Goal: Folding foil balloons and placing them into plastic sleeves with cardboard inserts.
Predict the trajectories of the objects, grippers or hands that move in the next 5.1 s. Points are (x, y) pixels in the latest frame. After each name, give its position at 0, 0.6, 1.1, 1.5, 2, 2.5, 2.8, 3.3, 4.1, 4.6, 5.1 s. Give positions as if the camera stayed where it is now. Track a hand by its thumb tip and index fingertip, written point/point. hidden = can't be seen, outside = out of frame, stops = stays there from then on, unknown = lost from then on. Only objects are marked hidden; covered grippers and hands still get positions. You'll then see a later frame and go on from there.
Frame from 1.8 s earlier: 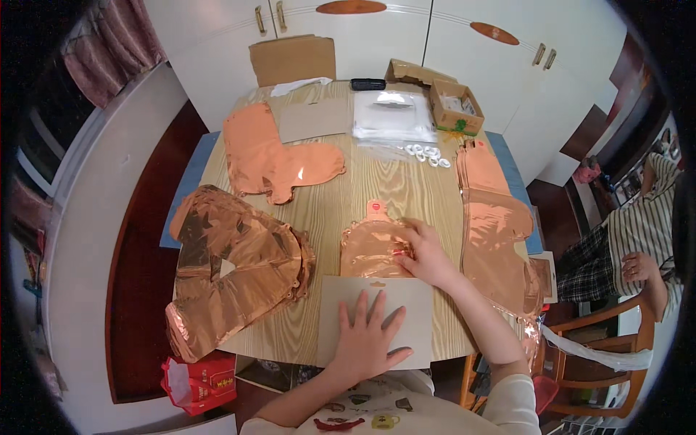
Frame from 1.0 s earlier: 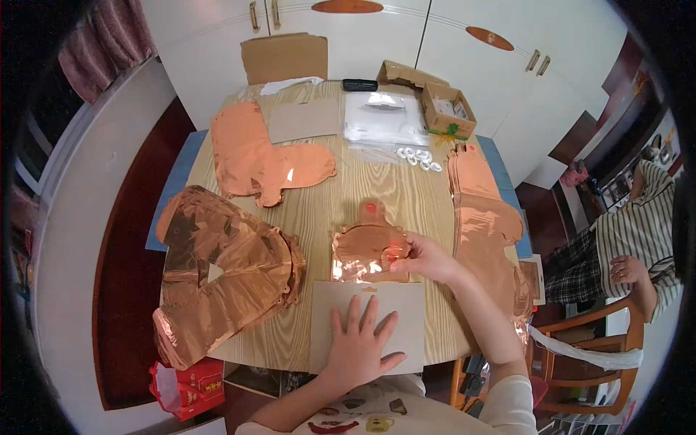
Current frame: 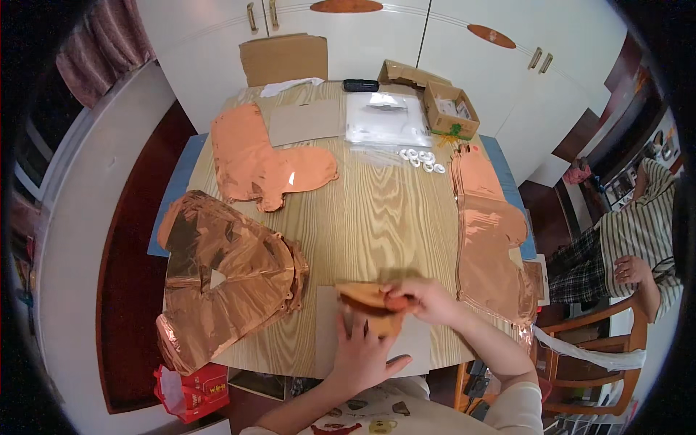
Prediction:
rose-gold foil balloon: (372, 303) (369, 320) (375, 333) (374, 336) (372, 333) (368, 325) (374, 324) (377, 321) stops
left hand: (407, 357)/(398, 319) (345, 356)/(342, 336) (357, 340)/(364, 305) (355, 347)/(363, 317) (355, 349)/(361, 319) (340, 336)/(335, 302) (366, 323)/(372, 286) (373, 322)/(390, 293) (375, 313)/(390, 288) stops
right hand: (397, 307)/(392, 296) (396, 325)/(392, 317) (399, 334)/(393, 328) (401, 340)/(396, 333) (381, 346)/(380, 310) (384, 349)/(390, 303) (383, 343)/(390, 299) (378, 362)/(383, 322) (382, 329)/(381, 319) (368, 344)/(379, 324) (379, 342)/(377, 323)

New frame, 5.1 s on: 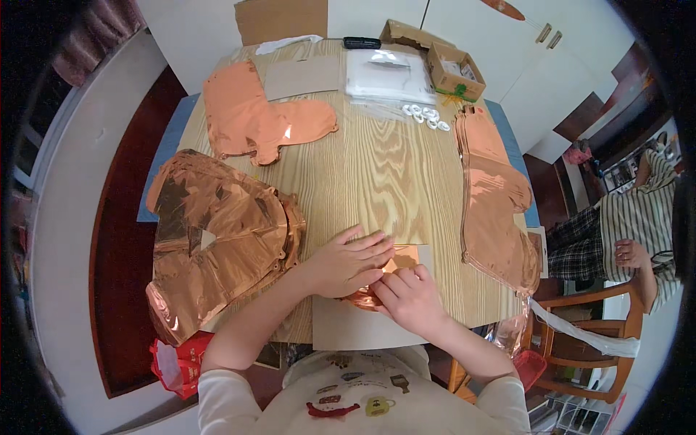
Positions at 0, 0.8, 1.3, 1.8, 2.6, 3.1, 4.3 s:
gray cardboard insert: (372, 299) (372, 299) (372, 299) (372, 299) (372, 299) (372, 299) (487, 218)
left hand: (378, 277)/(391, 249) (376, 276)/(392, 249) (374, 293)/(396, 279) (373, 295)/(392, 284) (340, 326)/(355, 289) (383, 280)/(392, 241) (386, 287)/(397, 249)
right hand: (380, 305)/(378, 284) (375, 320)/(377, 301) (374, 348)/(378, 311) (396, 270)/(394, 243) (386, 291)/(400, 239) (385, 290)/(406, 235) (490, 266)/(490, 252)

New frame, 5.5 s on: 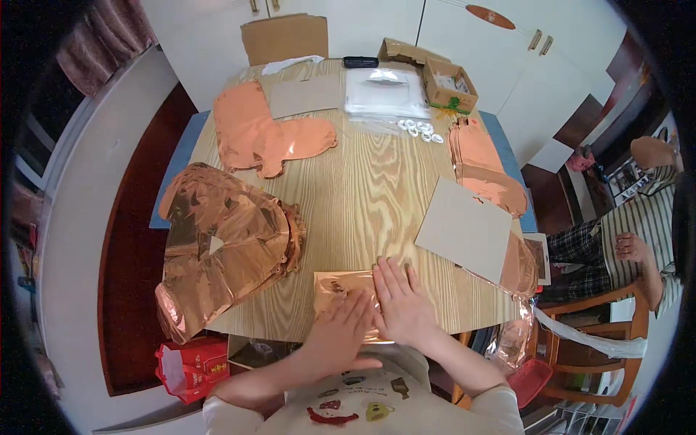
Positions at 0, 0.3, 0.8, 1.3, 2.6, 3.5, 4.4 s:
rose-gold foil balloon: (355, 307) (356, 311) (343, 314) (358, 298) (373, 282) stops
gray cardboard insert: (464, 228) (464, 228) (428, 259) (375, 275) (378, 286) stops
left hand: (378, 358)/(367, 300) (356, 333)/(360, 306) (321, 344)/(328, 319) (336, 299)/(350, 297) (367, 301)/(363, 254) (357, 328)/(363, 256) (379, 324)/(398, 268)
right hand: (369, 308)/(380, 267) (388, 298)/(400, 255) (380, 309)/(384, 276) (403, 300)/(397, 276) (385, 294)/(389, 245) (398, 325)/(390, 248) (397, 346)/(396, 324)

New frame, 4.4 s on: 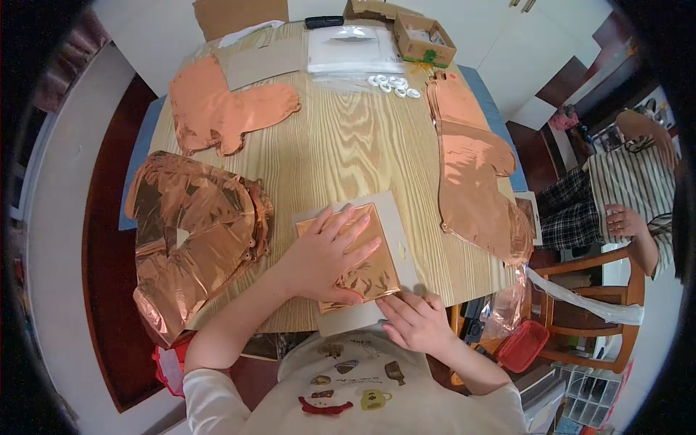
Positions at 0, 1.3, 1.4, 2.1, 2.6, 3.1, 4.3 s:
right hand: (386, 324)/(382, 301) (393, 318)/(386, 298) (396, 312)/(383, 297) (377, 322)/(379, 300) (399, 316)/(389, 294) (387, 323)/(378, 302) (397, 323)/(392, 301)

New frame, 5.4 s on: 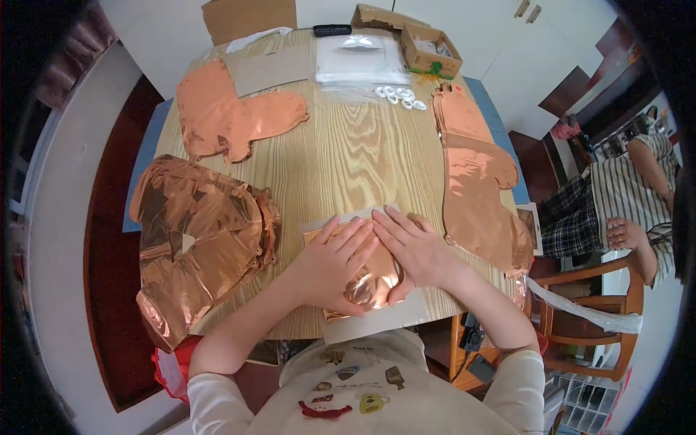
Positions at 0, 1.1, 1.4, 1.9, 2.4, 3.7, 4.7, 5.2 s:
rose-gold foil balloon: (360, 269) (326, 310) (326, 322) (256, 289) (259, 284) (300, 309) stops
gray cardboard insert: (363, 274) (336, 314) (336, 325) (266, 287) (268, 280) (308, 309) (312, 302) (309, 302)
clear plastic sleeve: hidden hidden hidden (362, 64) (362, 67) (383, 253) (356, 235) (339, 232)
left hand: (363, 316)/(370, 236) (306, 345)/(310, 343) (319, 348)/(323, 347) (262, 326)/(257, 315) (260, 320)/(259, 312) (296, 336)/(301, 328) (316, 333)/(323, 338) (314, 333)/(316, 322)
right hand: (393, 302)/(378, 223) (381, 337)/(340, 261) (383, 339)/(339, 272) (355, 72)/(363, 56) (355, 62)/(362, 62) (335, 253)/(344, 243) (333, 275)/(328, 269) (343, 282)/(339, 277)

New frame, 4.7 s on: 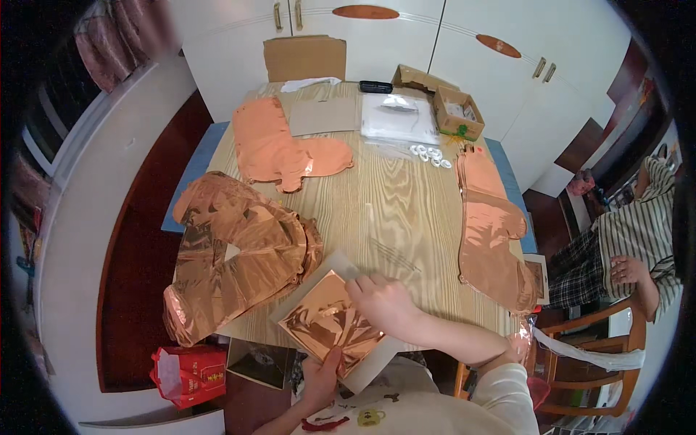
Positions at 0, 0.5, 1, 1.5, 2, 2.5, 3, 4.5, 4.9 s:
rose-gold foil balloon: (331, 323) (328, 324) (327, 324) (333, 330) (339, 335) (347, 334) (351, 327) (370, 331) (360, 326)
gray cardboard insert: (337, 323) (334, 323) (337, 322) (342, 326) (352, 331) (360, 326) (361, 320) (372, 322) (362, 318)
clear plastic sleeve: (386, 266) (373, 262) (368, 275) (364, 293) (362, 307) (367, 306) (367, 303) (375, 311) (364, 309)
left hand: (336, 350)/(342, 356) (335, 351)/(337, 342) (335, 350)/(338, 344) (342, 355)/(346, 350) (328, 365)/(329, 359) (335, 364)/(333, 359) (343, 357)/(345, 353) (358, 362)/(364, 361) (354, 359)/(358, 355)
right hand: (362, 298)/(360, 292) (370, 306)/(368, 300) (376, 328)/(375, 322) (358, 334)/(352, 325) (364, 335)/(359, 325) (367, 336)/(366, 327) (361, 319)/(360, 309) (361, 334)/(360, 322) (365, 340)/(360, 328)

